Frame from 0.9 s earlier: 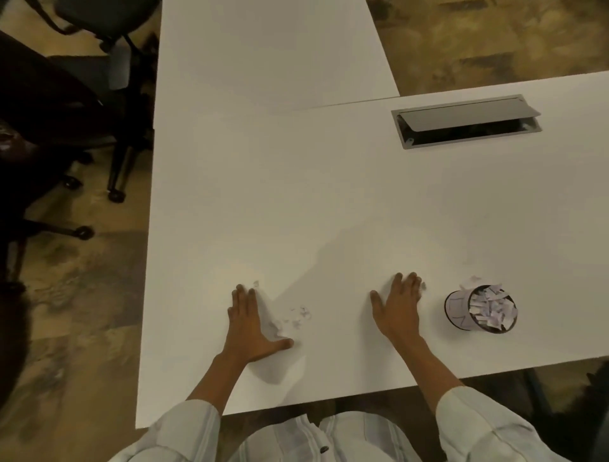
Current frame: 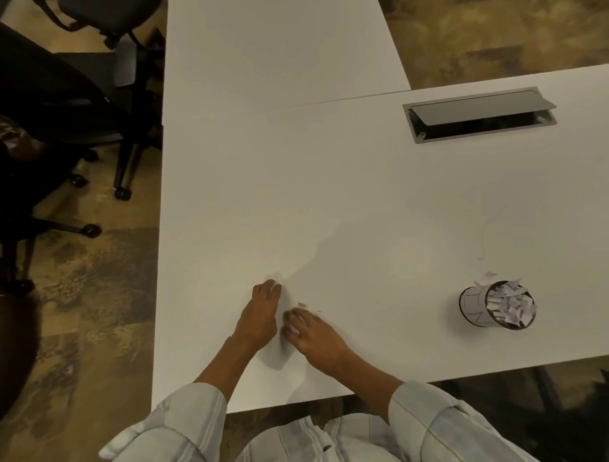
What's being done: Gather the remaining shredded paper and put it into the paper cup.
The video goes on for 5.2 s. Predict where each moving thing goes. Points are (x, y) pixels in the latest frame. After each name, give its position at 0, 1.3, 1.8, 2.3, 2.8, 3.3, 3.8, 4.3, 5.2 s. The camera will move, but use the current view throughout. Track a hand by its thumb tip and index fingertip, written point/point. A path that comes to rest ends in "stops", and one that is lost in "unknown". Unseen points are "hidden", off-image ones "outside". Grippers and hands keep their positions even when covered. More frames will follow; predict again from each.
bunch of shredded paper: (300, 310) (396, 316) (533, 302) hidden hidden hidden hidden hidden hidden
white paper scrap: (488, 275) (488, 275) (488, 275) (488, 275) (488, 275) (479, 272) (527, 290) (514, 295) hidden
tiny paper scrap: hidden hidden (313, 314) (313, 314) (313, 314) (305, 304) hidden hidden hidden
left hand: (268, 314)/(275, 281) (284, 307)/(290, 303) (511, 296)/(507, 293) (498, 287)/(504, 280) (395, 274)/(392, 264) (316, 324)/(298, 308) (309, 314)/(310, 308) (486, 283)/(487, 274) (513, 305)/(523, 282)
right hand: (303, 354)/(289, 333) (383, 307)/(380, 305) (527, 293)/(528, 286) (545, 302)/(538, 290) (528, 265)/(537, 270) (488, 268)/(498, 266) (532, 288)/(551, 289) (516, 300)/(530, 303) (558, 311)/(560, 300)

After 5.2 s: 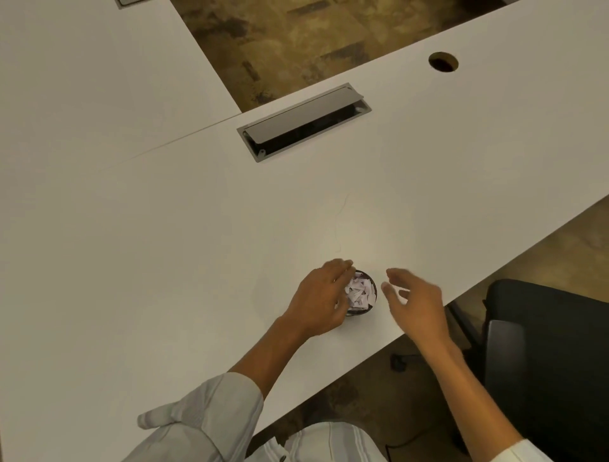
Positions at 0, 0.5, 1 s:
left hand: (346, 294)/(351, 268) (354, 320)/(360, 282) (327, 299)/(342, 264)
right hand: (383, 284)/(387, 273) (344, 329)/(346, 295) (378, 271)/(370, 265)

